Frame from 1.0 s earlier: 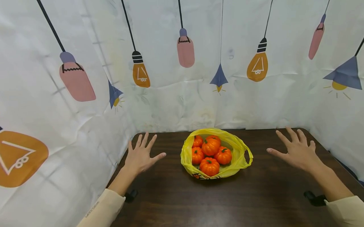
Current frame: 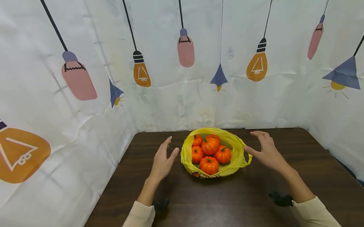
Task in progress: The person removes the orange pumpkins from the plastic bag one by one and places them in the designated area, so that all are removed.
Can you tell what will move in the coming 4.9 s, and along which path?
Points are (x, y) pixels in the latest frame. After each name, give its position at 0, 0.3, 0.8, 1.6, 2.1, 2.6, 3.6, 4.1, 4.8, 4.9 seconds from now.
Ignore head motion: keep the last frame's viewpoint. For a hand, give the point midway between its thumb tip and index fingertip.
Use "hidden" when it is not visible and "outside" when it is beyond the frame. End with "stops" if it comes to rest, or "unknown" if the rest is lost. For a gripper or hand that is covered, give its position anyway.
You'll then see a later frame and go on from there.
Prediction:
small orange pumpkin: (210, 146) (210, 146) (210, 146) (210, 146) (210, 146) (211, 145) (217, 138) (223, 133) (232, 130) (234, 130)
left hand: (169, 144) (171, 139) (177, 140) (183, 147) (184, 149) stops
right hand: (244, 141) (235, 136) (219, 135) (210, 140) (207, 145) (209, 146) (217, 139) (224, 134) (234, 129) (235, 129)

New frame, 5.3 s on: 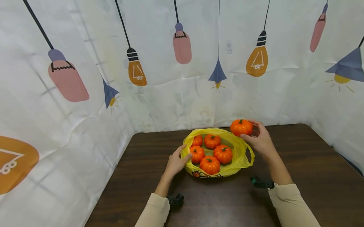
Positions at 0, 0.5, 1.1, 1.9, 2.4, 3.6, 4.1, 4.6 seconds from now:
small orange pumpkin: (241, 128) (248, 128) (252, 131) (254, 138) stops
right hand: (242, 128) (249, 128) (254, 132) (256, 139) (258, 141) (258, 142) (258, 142) (263, 134)

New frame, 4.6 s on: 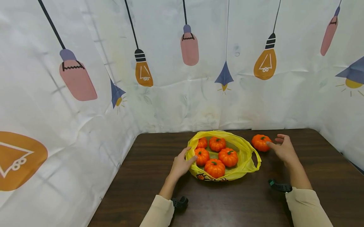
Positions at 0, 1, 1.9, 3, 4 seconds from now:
right hand: (270, 138) (240, 134) (224, 154) (224, 156) (226, 151)

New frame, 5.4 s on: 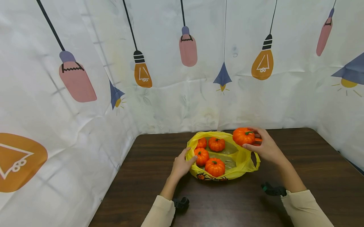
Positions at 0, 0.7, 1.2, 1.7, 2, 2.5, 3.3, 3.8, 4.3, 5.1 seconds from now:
small orange pumpkin: (243, 137) (259, 132) (273, 131) (280, 134) (282, 135) (282, 139) (282, 143) stops
right hand: (242, 137) (258, 132) (273, 130) (280, 133) (282, 135) (283, 139) (282, 143) (283, 143) (284, 142) (272, 126)

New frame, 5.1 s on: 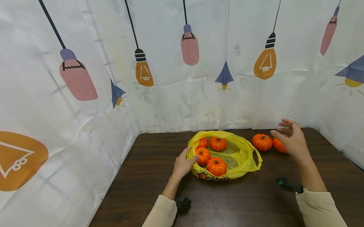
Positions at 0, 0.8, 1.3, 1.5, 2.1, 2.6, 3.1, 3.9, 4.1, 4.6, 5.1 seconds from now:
small orange pumpkin: (217, 166) (217, 166) (217, 166) (217, 166) (217, 166) (218, 165) (219, 161) (226, 153) (228, 150) (236, 144) (242, 141)
right hand: (274, 125) (222, 151) (215, 161) (214, 162) (213, 167) (214, 165) (216, 162) (223, 153) (226, 150) (234, 144) (241, 141)

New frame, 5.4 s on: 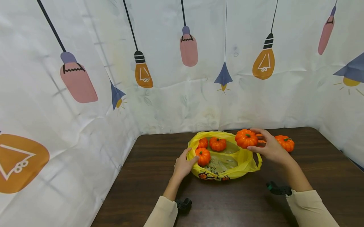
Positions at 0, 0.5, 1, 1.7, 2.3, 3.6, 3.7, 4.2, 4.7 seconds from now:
small orange pumpkin: (246, 139) (255, 137) (261, 136) (270, 146) (271, 154) stops
right hand: (246, 139) (255, 136) (261, 136) (269, 146) (270, 154) (268, 156) (268, 156) (269, 156) (270, 151)

